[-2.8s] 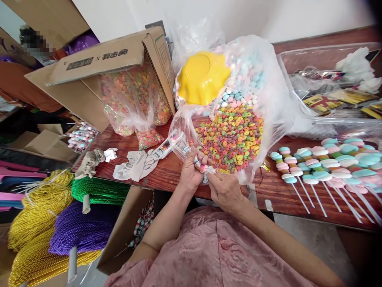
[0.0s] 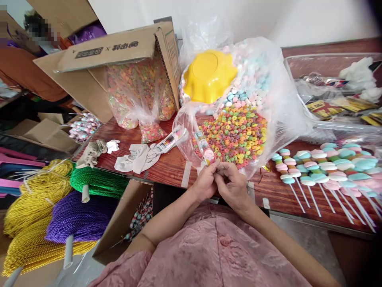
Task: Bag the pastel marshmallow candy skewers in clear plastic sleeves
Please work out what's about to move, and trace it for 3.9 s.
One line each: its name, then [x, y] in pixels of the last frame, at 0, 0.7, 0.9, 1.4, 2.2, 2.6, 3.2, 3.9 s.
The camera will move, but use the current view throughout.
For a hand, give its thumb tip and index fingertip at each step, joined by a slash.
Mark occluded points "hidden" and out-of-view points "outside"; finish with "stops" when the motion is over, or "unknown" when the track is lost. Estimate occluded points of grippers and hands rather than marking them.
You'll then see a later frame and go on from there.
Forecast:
candy skewer in clear sleeve: [204, 147] [214, 143] [216, 144] [224, 179] [215, 170] [208, 167] [228, 190] [237, 174]
pastel marshmallow skewer: [282, 167] [282, 167] [282, 167] [282, 167] [282, 167] [282, 167] [282, 167] [285, 184]
left hand: [222, 159]/[223, 166] [225, 163]/[225, 168] [223, 164]/[222, 167] [230, 185]/[222, 193] [223, 185]/[221, 189] [206, 172]/[200, 182] [216, 193]/[218, 198] [227, 189]/[222, 197]
right hand: [217, 173]/[215, 170] [221, 174]/[222, 169] [222, 171]/[221, 167] [224, 172]/[218, 175] [218, 177]/[199, 162] [221, 170]/[207, 159] [237, 191]/[231, 184] [280, 180]/[274, 182]

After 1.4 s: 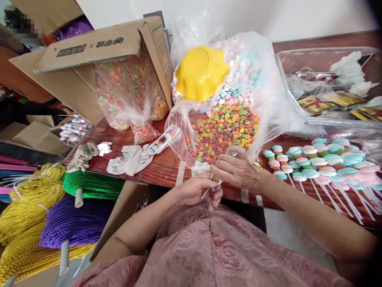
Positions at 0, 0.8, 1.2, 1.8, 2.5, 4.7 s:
candy skewer in clear sleeve: [216, 179] [209, 169] [200, 167] [221, 189] [230, 173] [262, 240]
pastel marshmallow skewer: [275, 164] [275, 164] [275, 164] [275, 164] [277, 180] [275, 165]
left hand: [221, 185]/[214, 193] [216, 184]/[214, 189] [199, 173]/[193, 182] [210, 192]/[212, 197] [220, 189]/[215, 196] [229, 224]/[217, 227]
right hand: [217, 172]/[211, 174] [212, 177]/[192, 162] [212, 170]/[198, 160] [229, 190]/[224, 184] [272, 177]/[267, 179] [234, 220]/[219, 216]

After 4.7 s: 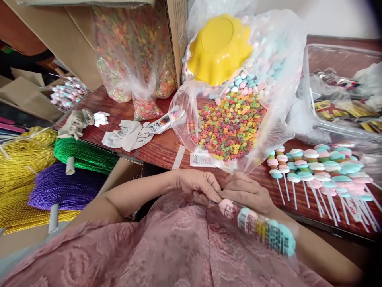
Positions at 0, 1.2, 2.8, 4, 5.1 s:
candy skewer in clear sleeve: [257, 226] [225, 133] hidden hidden hidden
pastel marshmallow skewer: [273, 163] [273, 163] [273, 163] hidden [240, 178]
clear printed plastic sleeve: [204, 160] [204, 160] [204, 160] [216, 160] [213, 164]
left hand: [226, 208]/[212, 209] [233, 157]/[224, 116] unknown
right hand: [231, 206]/[216, 200] [233, 143]/[233, 150] [234, 172]/[228, 174] unknown

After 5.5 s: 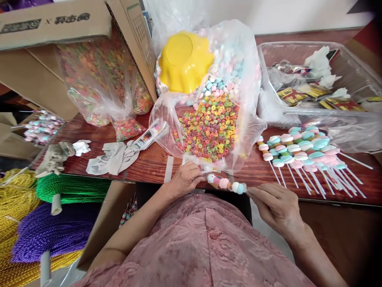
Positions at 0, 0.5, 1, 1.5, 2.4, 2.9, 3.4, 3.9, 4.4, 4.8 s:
pastel marshmallow skewer: [223, 183] [216, 182] [206, 175] [203, 178] [199, 171] [200, 175] [197, 172] [199, 173] [192, 188] [199, 168]
clear printed plastic sleeve: [207, 175] [204, 180] [201, 174] [201, 177] [199, 171] [201, 174] [198, 171] [200, 172] [192, 189] [199, 169]
left hand: [206, 179]/[201, 180] [207, 187]/[207, 175] [204, 183]/[197, 174] [204, 181]/[198, 178] [197, 173]/[193, 171] [197, 176]/[194, 173] [204, 181]/[195, 176] [204, 179]/[196, 174] [204, 176]/[199, 178] [201, 161]/[198, 165]
right hand: [252, 193]/[246, 192] [244, 189]/[239, 190] [229, 180]/[228, 183] [225, 180]/[221, 185] [221, 168]/[218, 172] [216, 170]/[216, 176] [220, 165]/[220, 171] [212, 168]/[213, 173] [210, 164]/[211, 171] [207, 162]/[208, 158]

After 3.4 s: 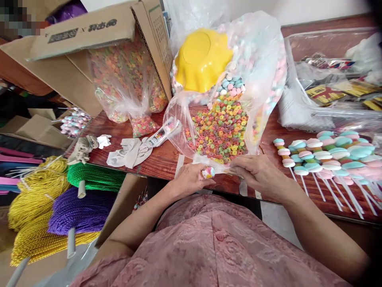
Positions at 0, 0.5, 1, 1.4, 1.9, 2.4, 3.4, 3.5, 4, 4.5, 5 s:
pastel marshmallow skewer: [207, 173] [210, 174] [201, 188] [211, 169] [220, 183] [204, 186] [207, 175] [213, 176] [213, 172] hidden hidden
clear printed plastic sleeve: [209, 172] [211, 172] [201, 188] [211, 169] [220, 183] [204, 186] [207, 175] [213, 176] hidden hidden hidden
gold twist tie: hidden hidden hidden hidden hidden hidden hidden hidden [219, 173] [207, 160] [213, 164]
left hand: [214, 183]/[205, 177] [214, 180]/[206, 175] [215, 177]/[210, 179] [213, 161]/[209, 166] [220, 167]/[220, 173] [221, 169]/[215, 178] [218, 167]/[215, 174] [222, 169]/[219, 174] [218, 166]/[218, 176] [212, 165]/[204, 177] [217, 169]/[209, 179]
right hand: [232, 167]/[232, 174] [224, 170]/[224, 175] [222, 166]/[222, 173] [219, 164]/[220, 159] [220, 166]/[214, 162] [226, 168]/[213, 164] [231, 179]/[231, 181] [231, 177]/[230, 180] [222, 170]/[212, 165] [215, 168]/[212, 158] [213, 174]/[218, 175]

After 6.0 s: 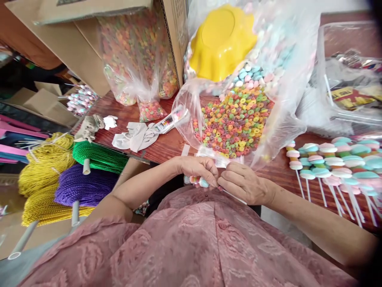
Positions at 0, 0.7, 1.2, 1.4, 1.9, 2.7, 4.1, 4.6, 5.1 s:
pastel marshmallow skewer: [199, 181] [222, 159] [223, 164] [211, 175] [200, 174] hidden hidden hidden hidden
pastel marshmallow skewer: [293, 155] [293, 155] [293, 155] [293, 155] [293, 155] [293, 155] hidden [258, 172] [257, 176]
clear printed plastic sleeve: [199, 181] [222, 159] [223, 164] [211, 175] [200, 174] hidden hidden hidden hidden
clear printed plastic sleeve: hidden hidden hidden hidden hidden [212, 160] [222, 157] stops
left hand: [223, 192]/[211, 192] [225, 182]/[215, 183] [227, 151]/[226, 136] [218, 163]/[222, 158] [198, 173]/[206, 173] [196, 178]/[197, 178] [215, 160]/[216, 164] stops
right hand: [223, 186]/[217, 188] [230, 155]/[231, 162] [229, 151]/[227, 155] [220, 161]/[215, 164] [203, 171]/[208, 175] [254, 170]/[254, 173] unknown

